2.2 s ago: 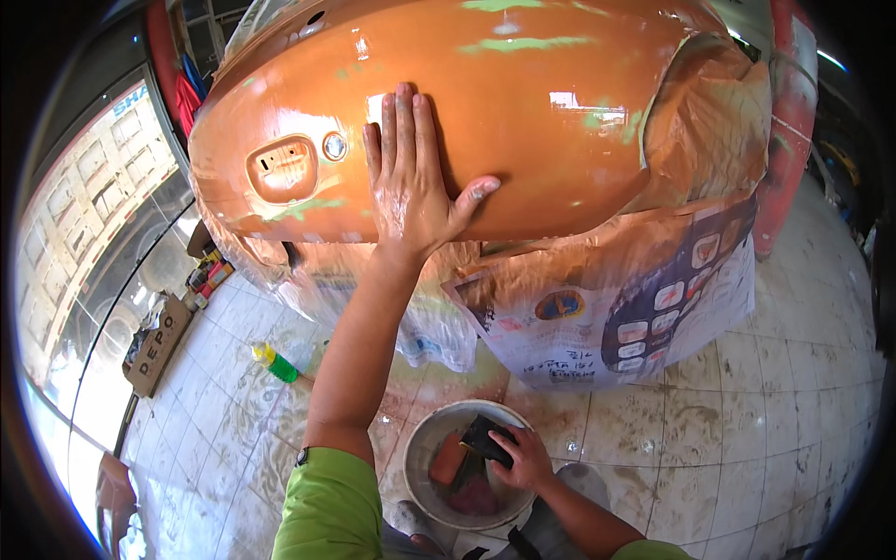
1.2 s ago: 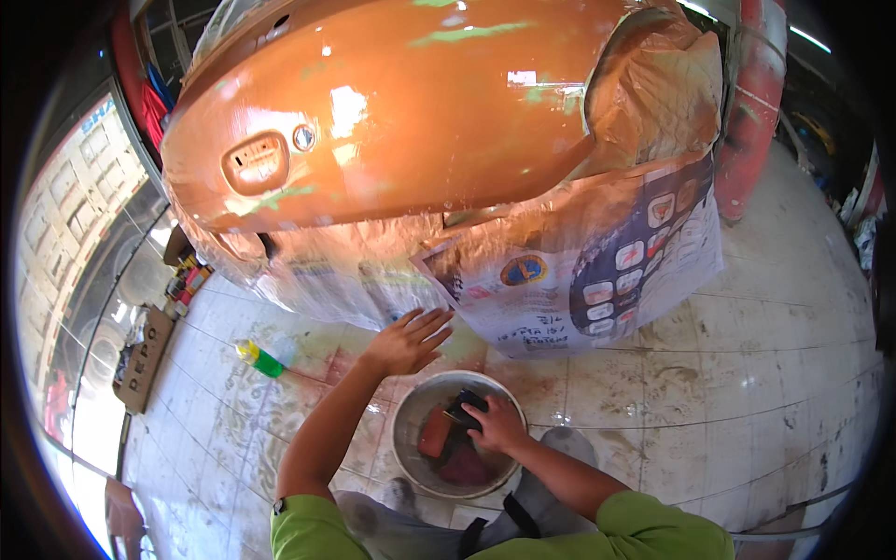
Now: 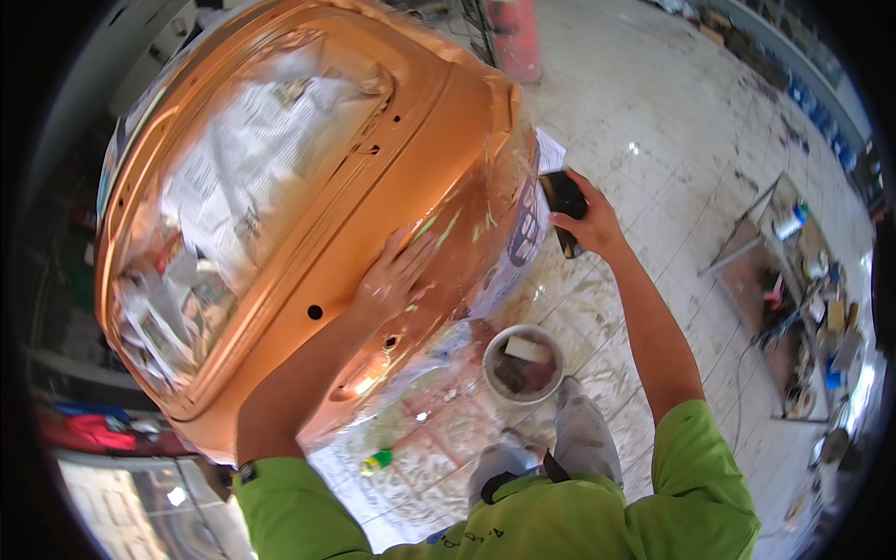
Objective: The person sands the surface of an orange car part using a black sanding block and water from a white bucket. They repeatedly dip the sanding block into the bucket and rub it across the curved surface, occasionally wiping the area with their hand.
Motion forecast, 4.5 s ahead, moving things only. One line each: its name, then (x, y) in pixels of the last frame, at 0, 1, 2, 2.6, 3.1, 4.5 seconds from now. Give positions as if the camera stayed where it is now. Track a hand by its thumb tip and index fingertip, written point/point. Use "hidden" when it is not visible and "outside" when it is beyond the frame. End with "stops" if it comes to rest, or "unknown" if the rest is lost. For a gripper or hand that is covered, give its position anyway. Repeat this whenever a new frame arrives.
black sanding block: (563, 199) (467, 212) (442, 236) (444, 239) (474, 197) (485, 177)
left hand: (423, 292)/(434, 245) (297, 381)/(310, 356) (257, 418)/(265, 400) (257, 413)/(264, 397) stops
right hand: (548, 221)/(563, 179) (450, 234)/(469, 214) (424, 260)/(441, 239) (428, 262)/(444, 238) (458, 215)/(475, 195) (470, 188)/(486, 172)

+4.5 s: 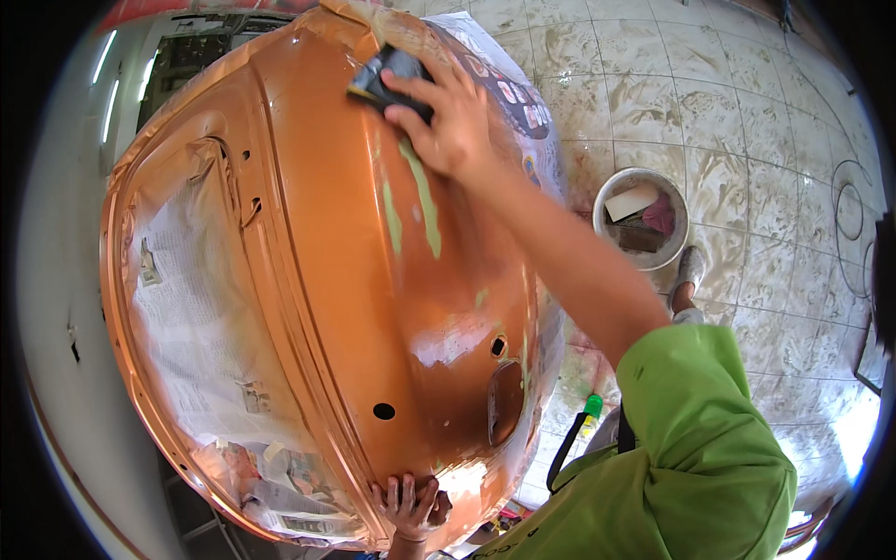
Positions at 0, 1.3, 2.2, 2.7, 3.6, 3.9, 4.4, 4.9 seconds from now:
black sanding block: (392, 83) (391, 94) (388, 103) (439, 147) (471, 186) (508, 320) (516, 335) (524, 335)
right hand: (392, 109)/(386, 77) (398, 126)/(387, 94) (397, 142)/(387, 106) (446, 185)/(440, 155) (478, 232)/(469, 205) (503, 322)/(496, 297) (514, 359)/(506, 337) (520, 358)/(519, 341)

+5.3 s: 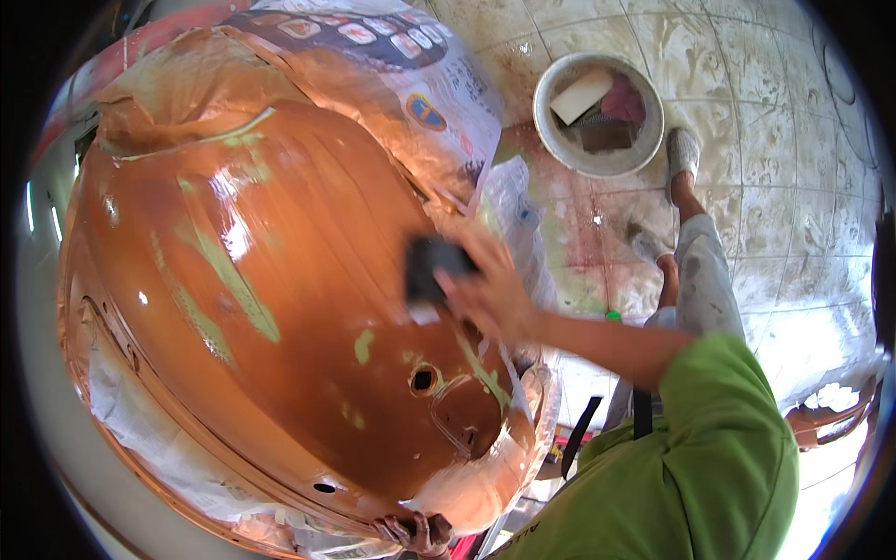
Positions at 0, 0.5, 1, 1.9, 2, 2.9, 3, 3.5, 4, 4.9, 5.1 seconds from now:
black sanding block: (437, 270) (446, 283) (404, 343) (331, 289) (289, 248) (317, 354) (362, 391) (342, 332) (304, 318) (633, 173) (604, 124)
left hand: (435, 520)/(412, 512) (446, 514)/(425, 506) (444, 514)/(426, 505) (448, 499)/(435, 490) (442, 502)/(430, 493) (447, 500)/(432, 491) (442, 503)/(428, 493) (443, 504)/(427, 495) (449, 502)/(436, 493) (336, 286)/(243, 286) (243, 131)/(157, 158)
right hand: (443, 287)/(424, 261) (454, 304)/(431, 282) (416, 362)/(387, 359) (353, 316)/(316, 297) (324, 286)/(285, 263) (354, 386)/(319, 384) (378, 406)/(347, 402) (373, 361)/(328, 354) (336, 348)/(293, 342) (621, 181)/(608, 162) (616, 138)/(592, 114)

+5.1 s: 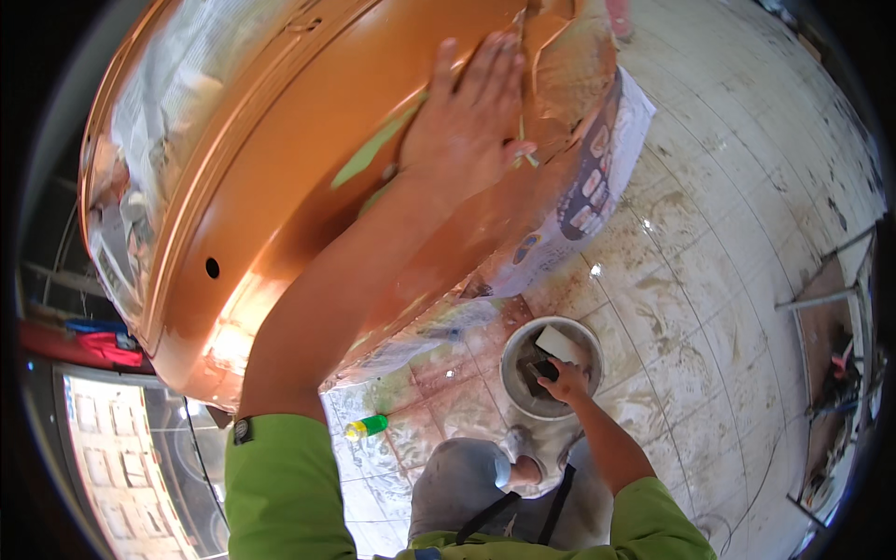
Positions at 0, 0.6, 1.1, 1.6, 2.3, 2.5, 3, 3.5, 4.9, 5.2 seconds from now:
black sanding block: (546, 370) (541, 353) (407, 263) (598, 163) (552, 349) (556, 345) (556, 342) stops
left hand: (526, 143)/(514, 60) (407, 267)/(332, 244) (414, 314)/(389, 285) (496, 103)/(464, 31) (380, 339)/(378, 311) (426, 236)/(393, 181) (461, 238)/(408, 197) (452, 255)/(419, 202) (475, 199)/(416, 138) (498, 223)/(445, 167)
right hand: (539, 382)/(551, 358) (545, 356)/(535, 339) (441, 274)/(390, 271) (590, 196)/(592, 146) (554, 364)/(549, 341) (557, 361)/(554, 337) (558, 356)/(557, 330) stops

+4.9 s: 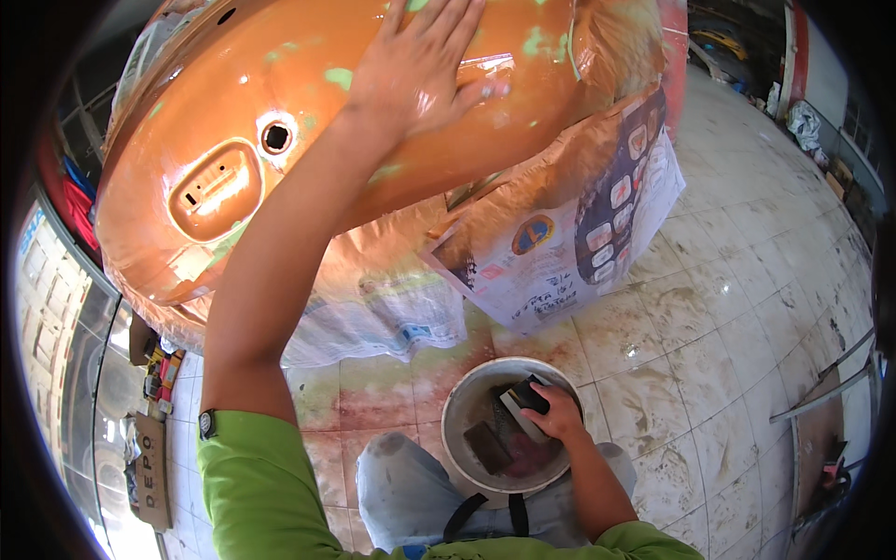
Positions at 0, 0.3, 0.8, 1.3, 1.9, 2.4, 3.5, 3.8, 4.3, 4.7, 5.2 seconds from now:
left hand: (503, 87)/outside (519, 127)/(486, 29) (498, 171)/(491, 74) (484, 75)/outside (463, 76)/outside (473, 103)/(412, 9) (441, 142)/(391, 51) (422, 68)/outside (393, 116)/(328, 37) (363, 89)/(276, 36) (271, 82)/(190, 65)

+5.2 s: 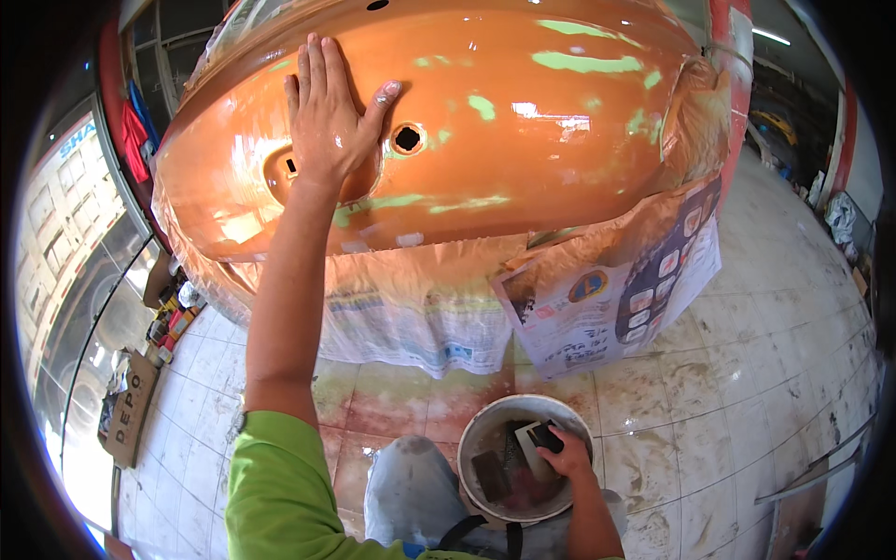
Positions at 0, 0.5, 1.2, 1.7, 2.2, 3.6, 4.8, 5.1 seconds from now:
black sanding block: (545, 438) (543, 439) (537, 440) (537, 441) (536, 442) (548, 463) hidden hidden
left hand: (406, 89)/(327, 42) (528, 137)/(466, 43) (579, 168)/(562, 73) (551, 159)/(537, 67) (509, 166)/(467, 71) (536, 188)/(537, 92) (648, 127)/(652, 60) (545, 106)/(550, 30)
right hand: (537, 450)/(549, 427) (535, 452)/(548, 429) (532, 454)/(545, 429) (533, 459)/(544, 435) (532, 464)/(542, 442) (535, 465)/(556, 453) (522, 456)/(532, 452) (522, 463)/(526, 454)

